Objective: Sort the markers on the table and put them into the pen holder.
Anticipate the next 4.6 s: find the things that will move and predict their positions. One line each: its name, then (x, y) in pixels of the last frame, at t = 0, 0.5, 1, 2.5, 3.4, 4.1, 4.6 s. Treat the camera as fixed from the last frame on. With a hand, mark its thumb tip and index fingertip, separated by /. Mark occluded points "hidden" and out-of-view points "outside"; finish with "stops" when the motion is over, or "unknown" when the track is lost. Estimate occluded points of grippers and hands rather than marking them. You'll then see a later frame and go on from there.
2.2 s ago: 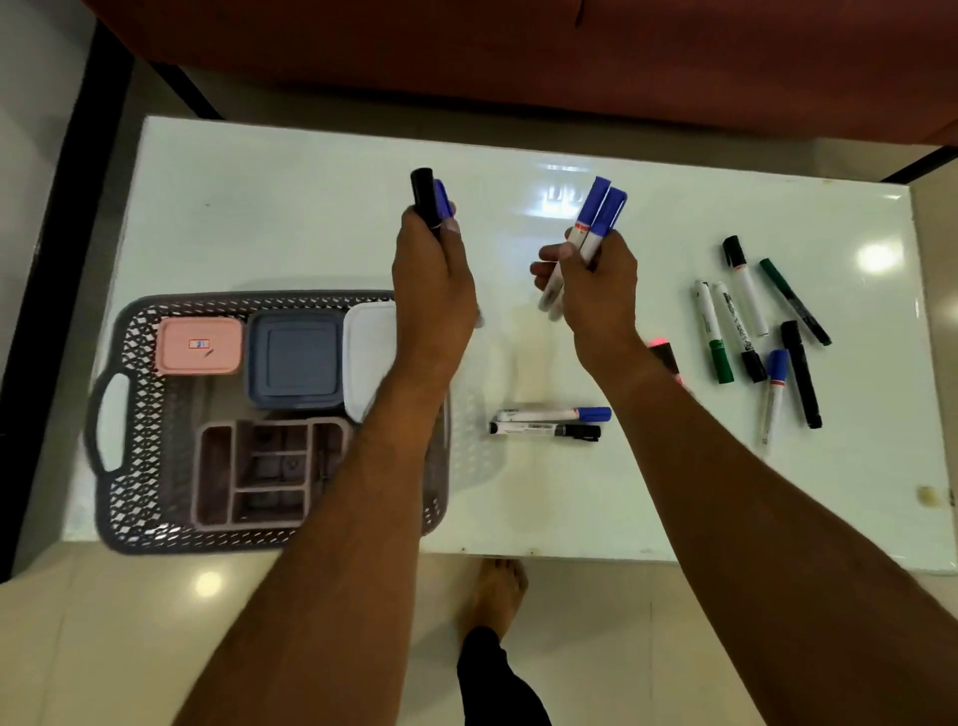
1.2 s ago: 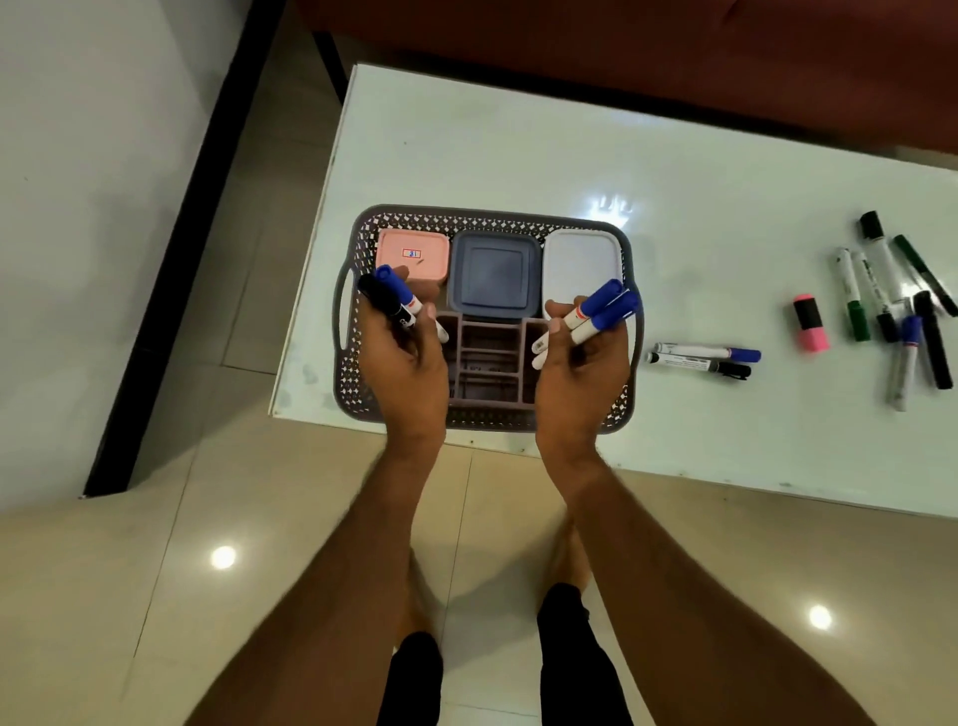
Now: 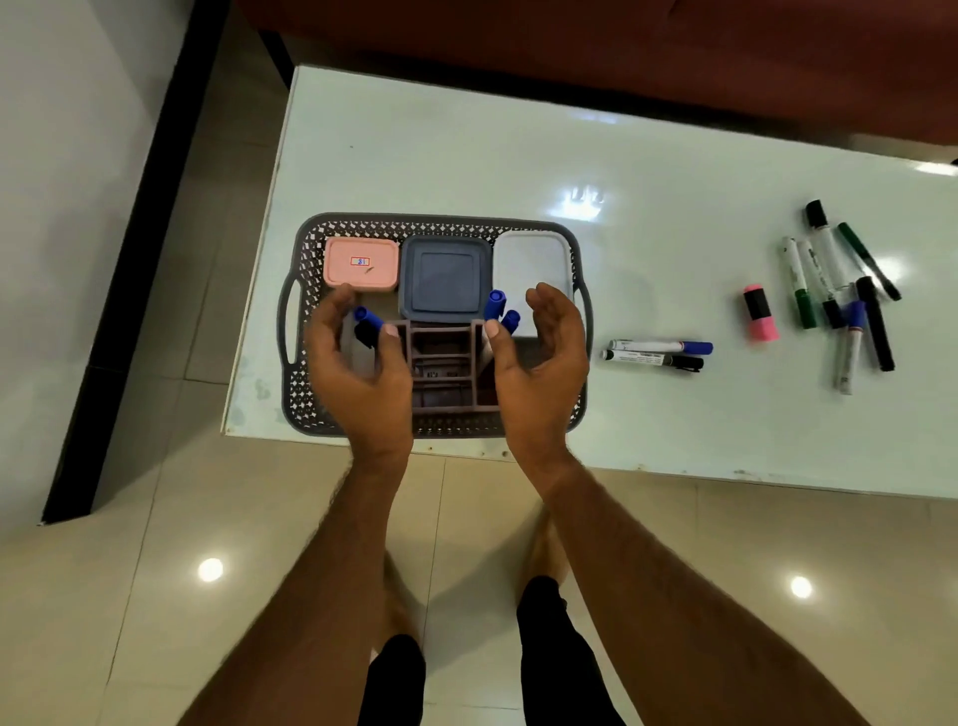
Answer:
pair of blue and black capped markers: (659, 353) (659, 353) (688, 352) (636, 349) (634, 237) (327, 358) (368, 374)
pair of white markers with green and black caps: (811, 283) (811, 283) (812, 275) (789, 275) (771, 223) (548, 359) (522, 368)
left hand: (387, 332)/(344, 300) (601, 216)/(597, 183) (706, 330)/(702, 321) (662, 352)/(666, 338) (673, 235)/(664, 220) (351, 343)/(324, 328) (387, 368)/(352, 340)
right hand: (491, 327)/(535, 290) (721, 303)/(732, 286) (838, 291)/(828, 285) (809, 287)/(810, 280) (777, 226)/(780, 216) (517, 357)/(541, 340) (486, 372)/(522, 346)

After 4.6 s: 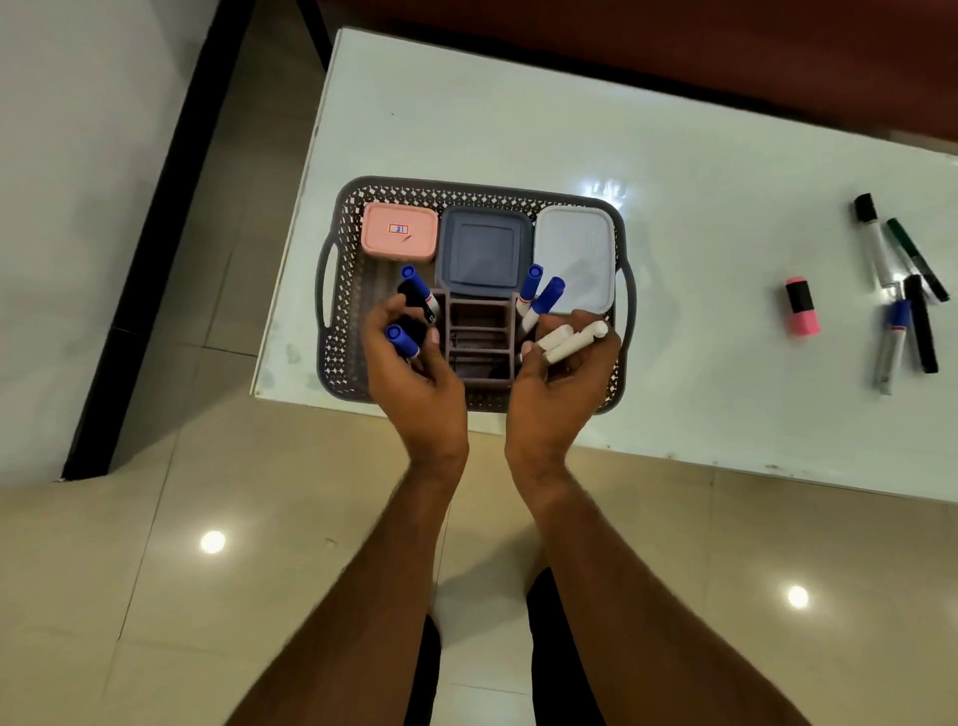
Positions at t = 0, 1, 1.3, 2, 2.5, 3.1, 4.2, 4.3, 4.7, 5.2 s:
pair of white markers with green and black caps: (566, 343) (544, 326) stops
pink and black highlighter: (801, 305) (801, 305) (801, 305) (801, 305) (797, 304) (691, 219) (489, 300) (490, 318) stops
left hand: (430, 333)/(396, 301) (435, 324)/(374, 309) (575, 283)/(529, 252) (812, 282)/(813, 248) (784, 284)/(788, 268) (665, 227)/(668, 209) (463, 333)/(451, 306) (475, 326)/(463, 298) (631, 261)/(620, 236) (891, 278)/(893, 267)
right hand: (529, 344)/(570, 318) (534, 338)/(590, 301) (687, 325)/(731, 303) (827, 337)/(861, 314) (810, 325)/(816, 313) (724, 227)/(743, 191) (501, 297)/(479, 270) (507, 303)/(488, 265) (679, 258)/(686, 223) (952, 313)/(946, 290)

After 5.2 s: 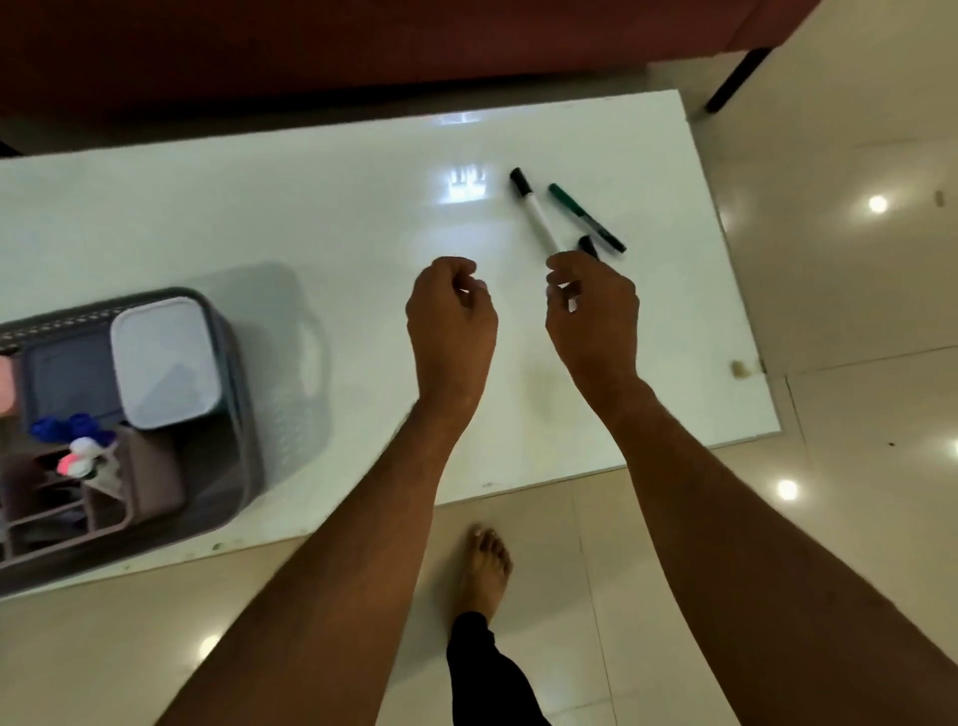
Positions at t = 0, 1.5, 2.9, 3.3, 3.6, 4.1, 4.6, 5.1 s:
pair of thick white markers with blue and black caps: (534, 214) (528, 201) outside outside outside outside outside outside
pair of dark green and black markers: (588, 228) (576, 207) (48, 433) (86, 448) (68, 457) (62, 462) (106, 454) (85, 501)
left hand: (466, 282)/(471, 267) (536, 211)/(518, 220) outside outside outside outside outside outside
right hand: (561, 288)/(550, 266) (596, 232)/(589, 223) outside (8, 496)/(26, 453) outside outside (11, 504)/(36, 465) outside

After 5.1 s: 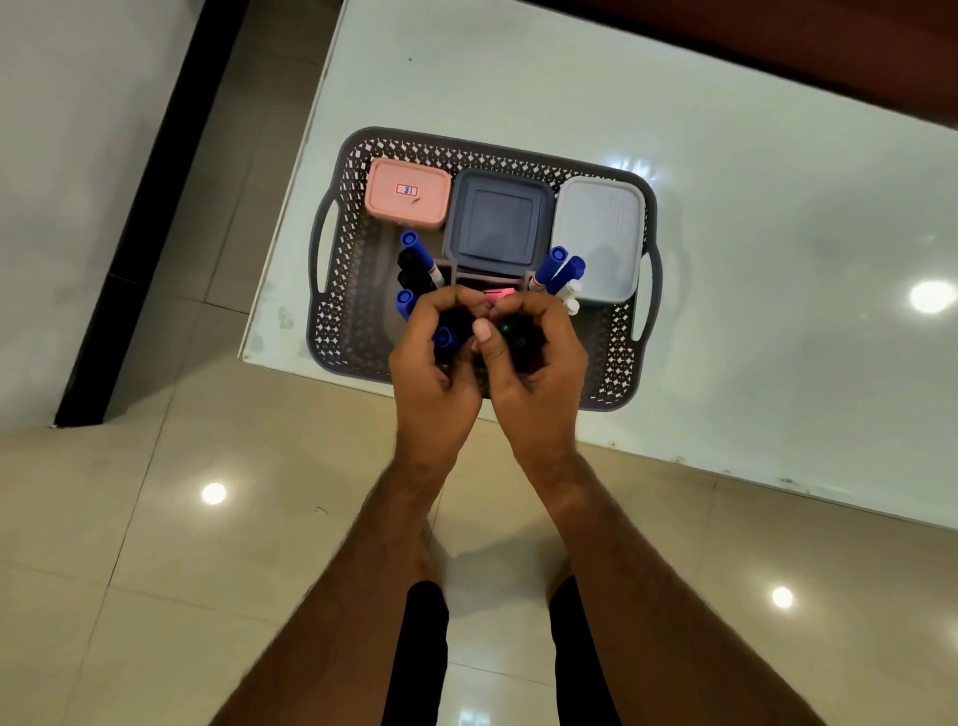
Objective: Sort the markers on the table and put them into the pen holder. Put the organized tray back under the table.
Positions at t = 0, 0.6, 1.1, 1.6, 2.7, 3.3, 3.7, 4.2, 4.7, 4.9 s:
pair of black and blue capped markers: (418, 259) (418, 259) (418, 259) (418, 259) (406, 260) (408, 270) (417, 277) (402, 419) (305, 718) outside
pair of blue capped markers: (558, 272) (558, 272) (558, 272) (558, 272) (532, 274) (536, 293) (551, 306) (566, 493) outside outside
pair of blue and black capped markers: (407, 299) (407, 299) (407, 299) (407, 299) (393, 313) (398, 328) (413, 341) (397, 532) outside outside
pair of white markers with green and black caps: (569, 301) (569, 301) (569, 301) (569, 301) (514, 317) (519, 346) (546, 363) (566, 631) outside outside
pink and black highlighter: (497, 293) (497, 293) (497, 293) (497, 293) (496, 295) (497, 298) (502, 300) (503, 397) (445, 600) (393, 685)
pair of thick white markers with blue and black caps: (451, 332) (452, 332) (457, 336) (457, 336) (461, 336) (459, 336) (460, 336) (459, 436) (396, 636) (347, 717)
pair of dark green and black markers: (518, 335) (517, 335) (491, 339) (491, 339) (498, 337) (495, 335) (491, 335) (497, 429) (439, 620) (392, 699)
gray perforated plastic tray: (485, 269) (485, 269) (485, 269) (489, 272) (496, 271) (493, 268) (489, 266) (491, 329) (455, 466) (421, 529)
left hand: (475, 338)/(477, 302) (474, 335)/(473, 296) (358, 269)/(322, 212) (346, 264)/(347, 244) (317, 223)/(341, 230) (333, 244)/(331, 220) (334, 252)/(338, 224) (318, 339)/(332, 308) (252, 517)/(270, 478) (219, 592)/(235, 552)
right hand: (485, 323)/(501, 308) (489, 322)/(505, 304) (646, 286)/(689, 254) (618, 319)/(645, 276) (659, 292)/(643, 282) (657, 287)/(635, 271) (657, 291)/(634, 312) (672, 373)/(642, 374) (633, 554)/(608, 537) (583, 630)/(559, 625)

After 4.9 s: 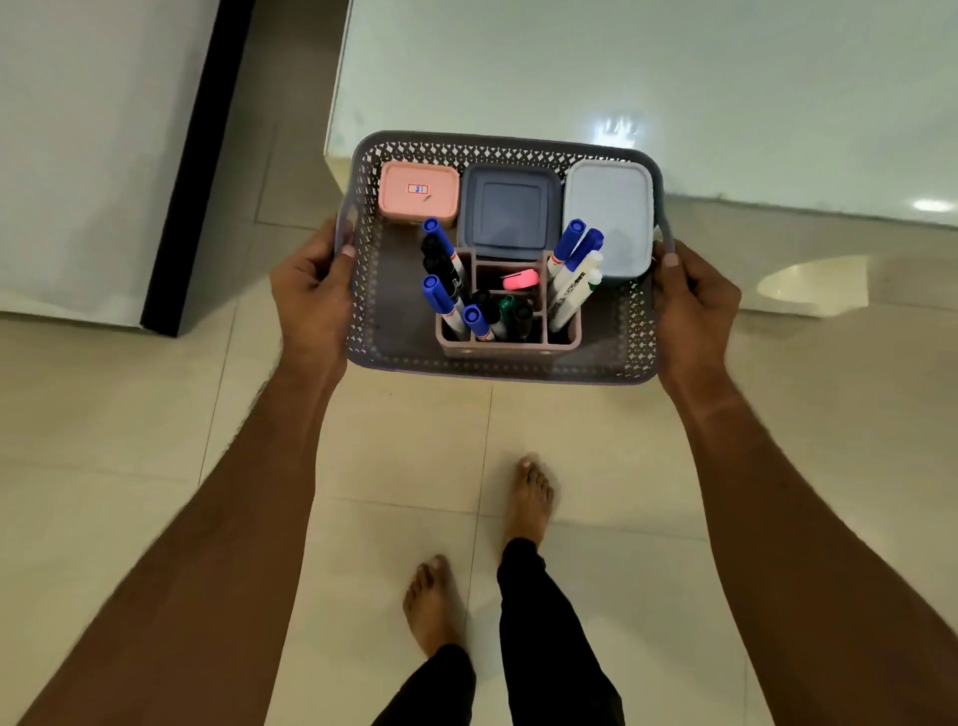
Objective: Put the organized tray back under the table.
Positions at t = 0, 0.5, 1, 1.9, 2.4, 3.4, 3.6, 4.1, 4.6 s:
pair of black and blue capped markers: (440, 249) (426, 362) (445, 318) (463, 244) (466, 230) (470, 193) (469, 191) (471, 185) (474, 183)
pair of blue capped markers: (572, 251) (526, 365) (528, 320) (535, 247) (533, 234) (536, 198) (536, 195) (537, 189) (538, 185)
pair of blue and black capped markers: (443, 299) (427, 399) (446, 351) (463, 272) (467, 256) (471, 217) (470, 215) (471, 209) (474, 206)
pair of white markers with green and black caps: (575, 293) (528, 394) (529, 346) (534, 270) (532, 256) (537, 220) (537, 218) (538, 212) (539, 207)
pink and black highlighter: (518, 280) (486, 384) (494, 336) (506, 262) (507, 249) (517, 216) (517, 214) (518, 208) (519, 204)
pair of thick white markers with blue and black caps: (482, 317) (456, 414) (470, 363) (485, 282) (486, 265) (491, 228) (490, 225) (491, 218) (493, 213)
pair of dark green and black markers: (515, 314) (482, 410) (490, 363) (503, 281) (503, 264) (507, 224) (506, 222) (508, 215) (509, 209)
gray perforated plastic tray: (504, 257) (476, 367) (485, 320) (499, 254) (499, 245) (504, 219) (504, 218) (504, 213) (503, 208)
left hand: (358, 247)/(365, 220) (366, 355)/(374, 336) (397, 314)/(402, 301) (416, 246)/(419, 230) (421, 232)/(431, 223) (425, 201)/(431, 189) (425, 198)/(430, 186) (428, 205)/(440, 198) (433, 199)/(423, 187)
right hand: (667, 258)/(646, 240) (603, 369)/(585, 358) (588, 327)/(575, 315) (587, 253)/(577, 241) (584, 239)/(575, 231) (586, 207)/(576, 204) (587, 205)/(576, 201) (583, 217)/(576, 211) (573, 217)/(594, 205)

